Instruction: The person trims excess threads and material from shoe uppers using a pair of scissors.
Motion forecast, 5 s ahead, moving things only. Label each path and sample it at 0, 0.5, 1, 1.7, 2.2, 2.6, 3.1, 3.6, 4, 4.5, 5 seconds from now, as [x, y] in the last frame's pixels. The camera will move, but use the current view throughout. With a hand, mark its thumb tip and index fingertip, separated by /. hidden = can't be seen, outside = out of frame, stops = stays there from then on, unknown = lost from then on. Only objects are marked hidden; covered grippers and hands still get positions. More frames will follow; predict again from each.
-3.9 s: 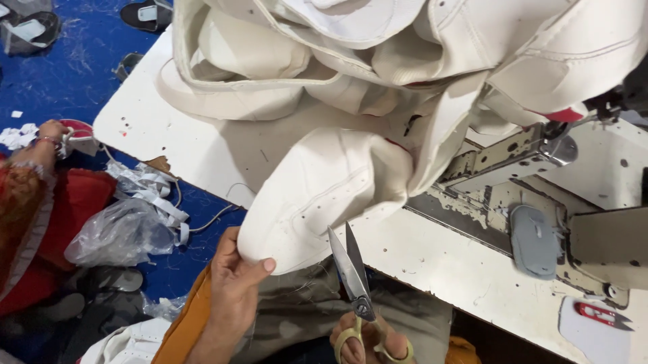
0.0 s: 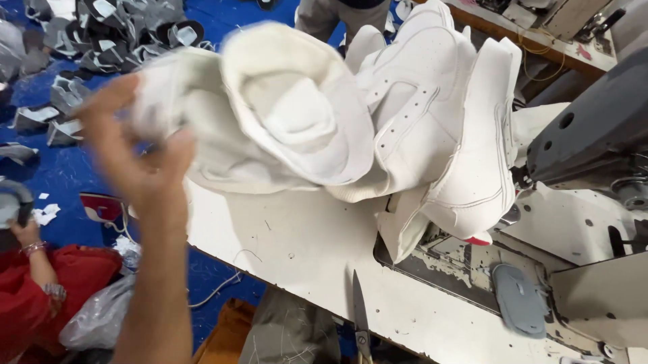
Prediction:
brass-handled scissors: hidden hidden [337, 331] [306, 284] [363, 363] [350, 340] outside [306, 363] [302, 350] outside [331, 355]
white shoe upper with red heel: [296, 106] [296, 106] [206, 155] [74, 223] [259, 255] [264, 261] [265, 260] [269, 268] [275, 269] [278, 238] [277, 238]
white shoe upper: [202, 121] [221, 235] [263, 272] [263, 272] hidden hidden hidden hidden hidden hidden hidden
left hand: [189, 146]/[158, 100] [207, 268]/[144, 245] [214, 200]/[190, 189] [136, 276]/[123, 279] [254, 310]/[277, 288] [243, 342]/[229, 325] [238, 312]/[207, 276] [224, 273]/[217, 269] [194, 280]/[193, 280] [208, 328]/[193, 329] [263, 326]/[226, 290]

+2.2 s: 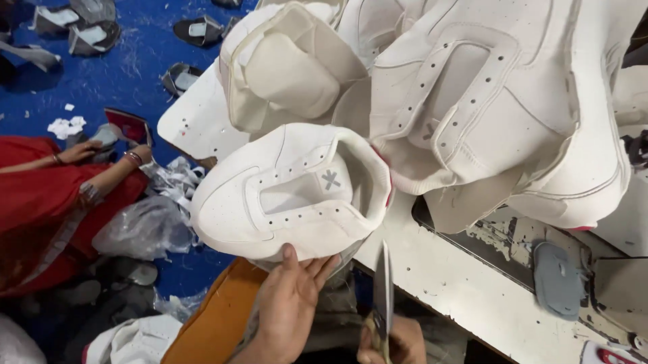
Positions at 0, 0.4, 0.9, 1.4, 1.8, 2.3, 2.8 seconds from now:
brass-handled scissors: [382, 313] [369, 289] [331, 308] [324, 303] [321, 291] [355, 330] [350, 300]
white shoe upper with red heel: [294, 192] [297, 200] [299, 199] [302, 208] [308, 210] [324, 176] [317, 177]
left hand: [281, 248]/[304, 229] [270, 277]/[257, 259] [265, 247]/[236, 206] [254, 206]/[247, 200] [221, 208]/[221, 208] [240, 261]/[224, 260] [294, 266]/[258, 224]
right hand: [359, 351]/[368, 341] [349, 324]/[357, 327] [369, 351]/[343, 352] [365, 338]/[342, 356] [361, 326]/[323, 335] [362, 354]/[352, 356] [357, 349]/[348, 340]

